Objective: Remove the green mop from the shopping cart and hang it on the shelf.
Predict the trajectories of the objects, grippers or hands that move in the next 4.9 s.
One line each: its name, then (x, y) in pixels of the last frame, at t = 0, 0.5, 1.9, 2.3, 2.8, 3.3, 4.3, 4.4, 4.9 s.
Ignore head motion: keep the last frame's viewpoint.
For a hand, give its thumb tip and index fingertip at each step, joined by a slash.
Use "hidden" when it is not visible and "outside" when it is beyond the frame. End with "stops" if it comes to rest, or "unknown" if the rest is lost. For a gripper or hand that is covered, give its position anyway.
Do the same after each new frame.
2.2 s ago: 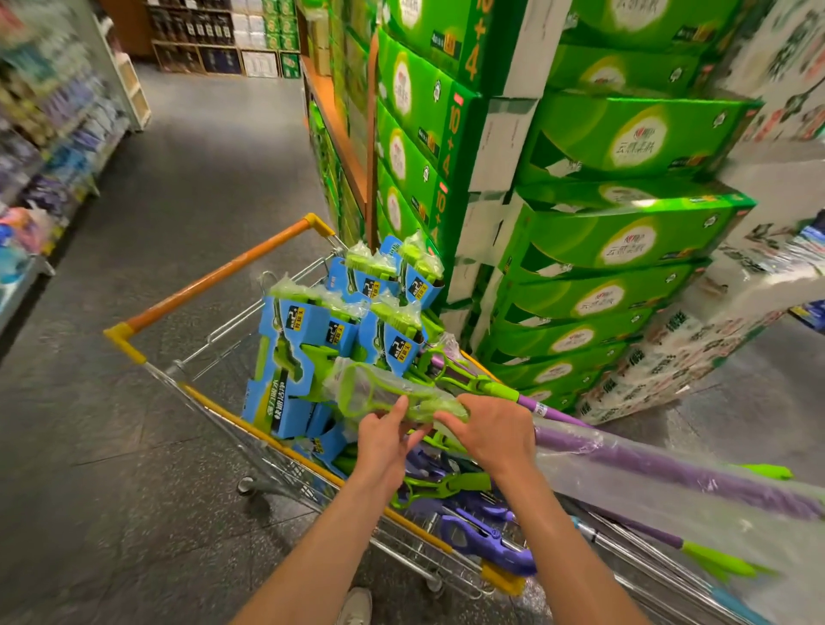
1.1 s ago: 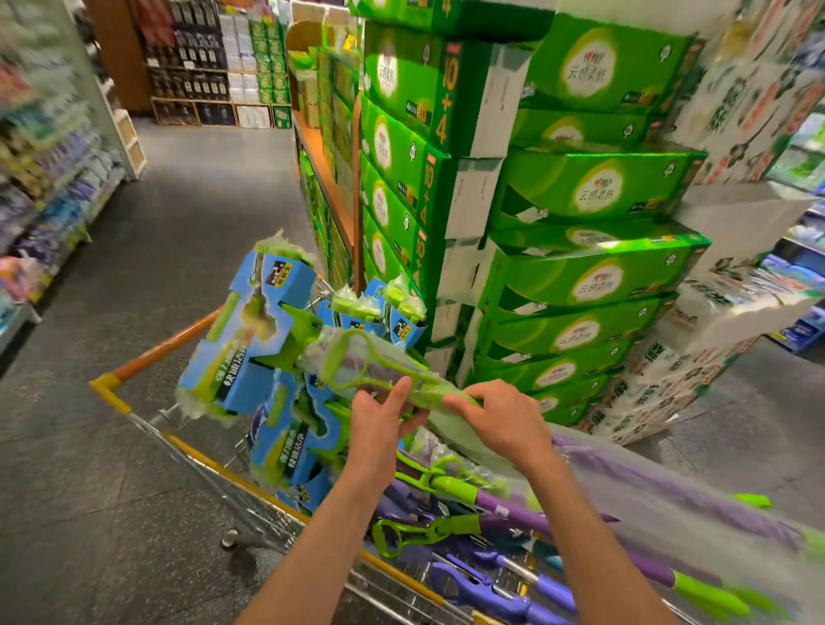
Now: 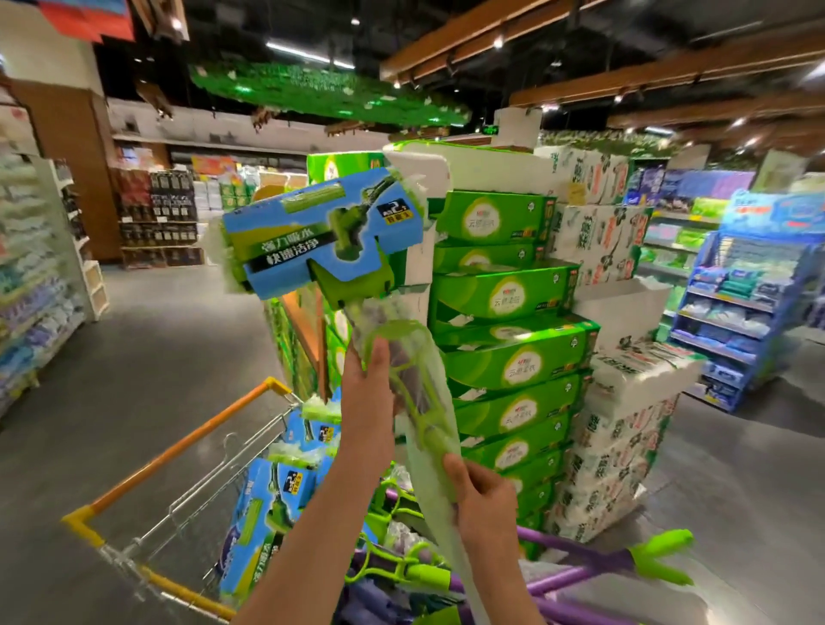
green sponge mop with plastic-sleeved handle: (402, 348) (467, 352) hidden hidden hidden hidden hidden hidden hidden
left hand: (383, 336)/(377, 329) (437, 322)/(450, 318) unknown
right hand: (443, 453)/(434, 481) (484, 463)/(483, 510) unknown

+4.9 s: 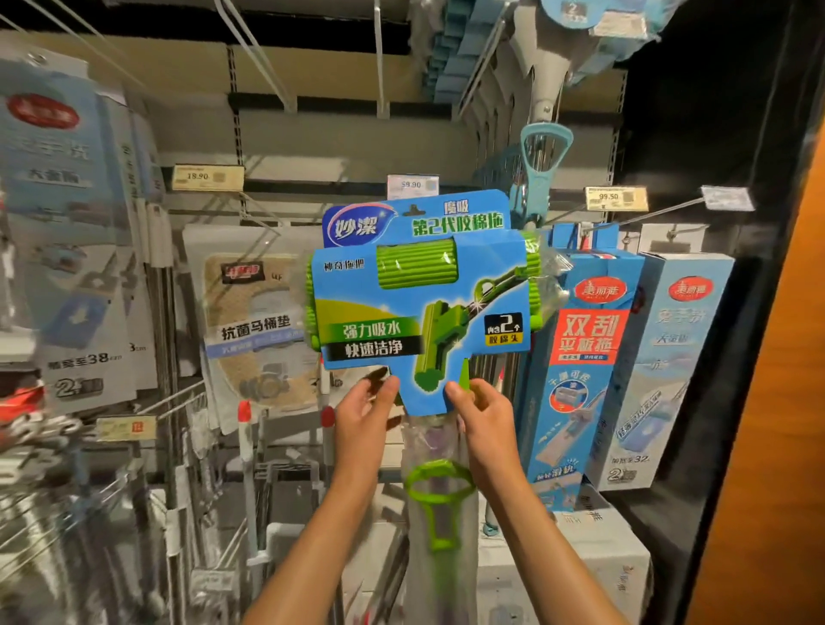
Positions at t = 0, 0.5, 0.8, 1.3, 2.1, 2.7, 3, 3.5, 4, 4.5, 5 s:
green sponge mop with plastic-sleeved handle: (432, 432) (415, 430) (405, 416) (405, 393) (401, 372) (406, 361) (408, 376) (409, 367) (402, 363) (397, 358) (398, 349)
left hand: (395, 378)/(400, 380) (390, 377)/(391, 374) (384, 367)/(385, 365) (385, 346)/(354, 340) (382, 336)/(348, 307) (389, 318)/(357, 285) (392, 335)/(360, 301) (389, 322)/(362, 292) (388, 318)/(366, 293) (387, 317)/(366, 294) (387, 311)/(366, 293)
right hand: (446, 384)/(447, 399) (433, 387)/(425, 387) (426, 364)/(430, 381) (424, 345)/(440, 339) (419, 332)/(462, 302) (420, 321)/(468, 290) (423, 340)/(469, 309) (423, 325)/(467, 297) (415, 322)/(456, 299) (410, 321)/(447, 299) (410, 314)/(443, 295)

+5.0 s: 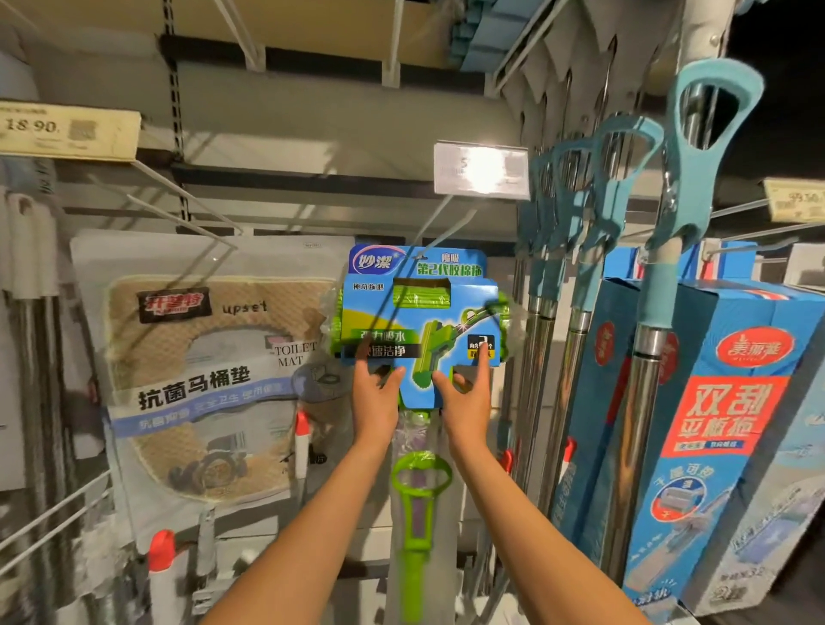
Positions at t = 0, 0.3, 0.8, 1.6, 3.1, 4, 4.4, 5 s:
green sponge mop with plastic-sleeved handle: (416, 425) (412, 416) (415, 418) (409, 412) (412, 445) (412, 445) (412, 445) hidden
left hand: (399, 367)/(366, 338) (397, 364)/(370, 334) (402, 368)/(373, 342) (399, 374)/(369, 338) (399, 477)/(373, 405) outside unknown
right hand: (435, 372)/(482, 342) (430, 364)/(474, 338) (432, 368)/(470, 345) (416, 375)/(459, 346) (440, 461)/(458, 410) unknown

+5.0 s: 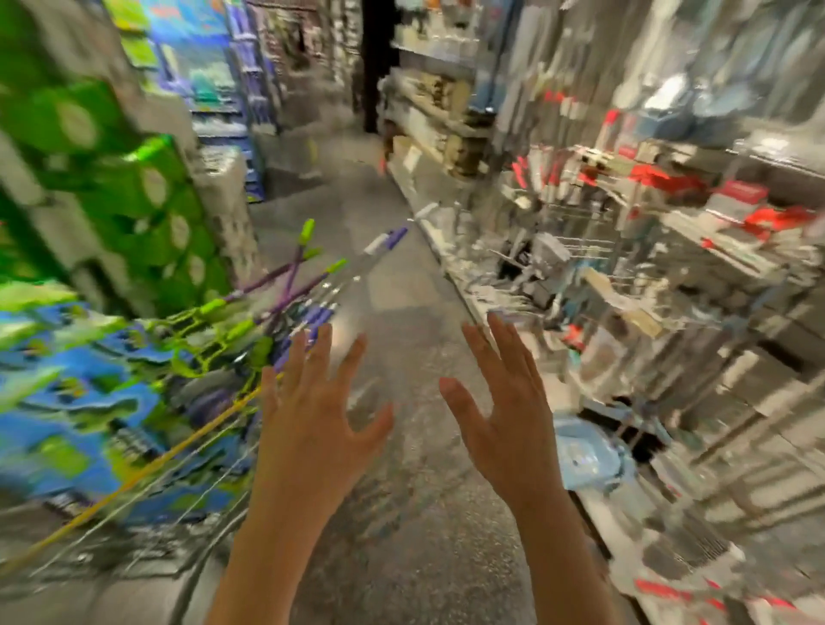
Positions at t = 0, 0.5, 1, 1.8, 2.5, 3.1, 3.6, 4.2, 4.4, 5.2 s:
green sponge mop with bare purple handle: (181, 367) (181, 367) (181, 367) (181, 367) (203, 359) (194, 345) (129, 291) (33, 165) (5, 117) (77, 13)
left hand: (393, 402)/(361, 332) (145, 366)/(103, 323) (138, 328)/(97, 309) (129, 398)/(144, 418) (142, 404)/(148, 430) (147, 374)/(126, 409) (107, 307)/(51, 333) outside outside outside
right hand: (448, 372)/(461, 318) (162, 338)/(187, 295) (148, 302)/(160, 279) (133, 374)/(120, 364) (128, 398)/(112, 395) (116, 377)/(91, 378) (50, 300)/(22, 288) outside outside outside

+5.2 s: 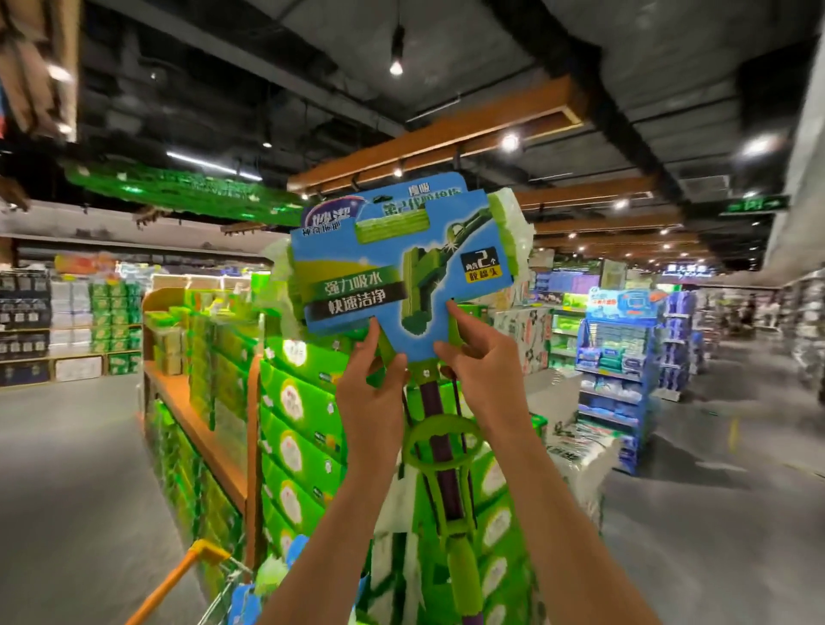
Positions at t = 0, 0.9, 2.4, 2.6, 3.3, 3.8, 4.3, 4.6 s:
green sponge mop with bare purple handle: (429, 393) (639, 429) hidden hidden hidden hidden hidden hidden
left hand: (403, 353)/(372, 318) (562, 340)/(531, 285) unknown
right hand: (432, 343)/(446, 299) (629, 345)/(678, 280) unknown

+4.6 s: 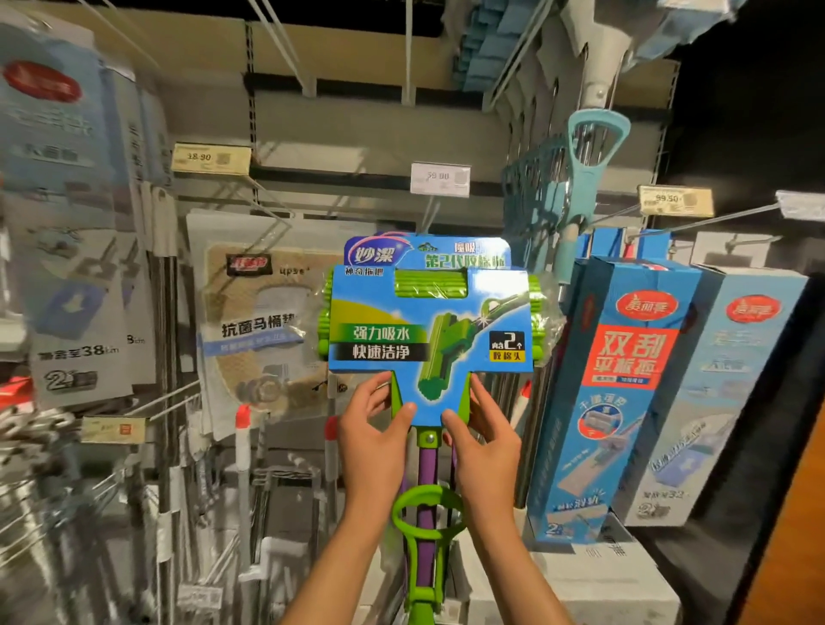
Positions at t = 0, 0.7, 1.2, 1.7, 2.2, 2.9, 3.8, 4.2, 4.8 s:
green sponge mop with bare purple handle: (428, 441) (425, 393) (428, 384) (430, 386) (425, 371) (416, 358) stops
left hand: (413, 401)/(394, 370) (414, 361)/(397, 331) (416, 351)/(402, 323) (417, 347)/(403, 321) (414, 334)/(403, 312) (407, 332)/(400, 313) (405, 336)/(396, 330) (408, 333)/(397, 323) (413, 334)/(396, 318)
right hand: (444, 413)/(471, 373) (442, 373)/(472, 338) (444, 364)/(472, 330) (443, 356)/(468, 323) (438, 342)/(460, 313) (427, 338)/(444, 314) (424, 343)/(438, 323) (421, 335)/(447, 308) (422, 331)/(447, 304)

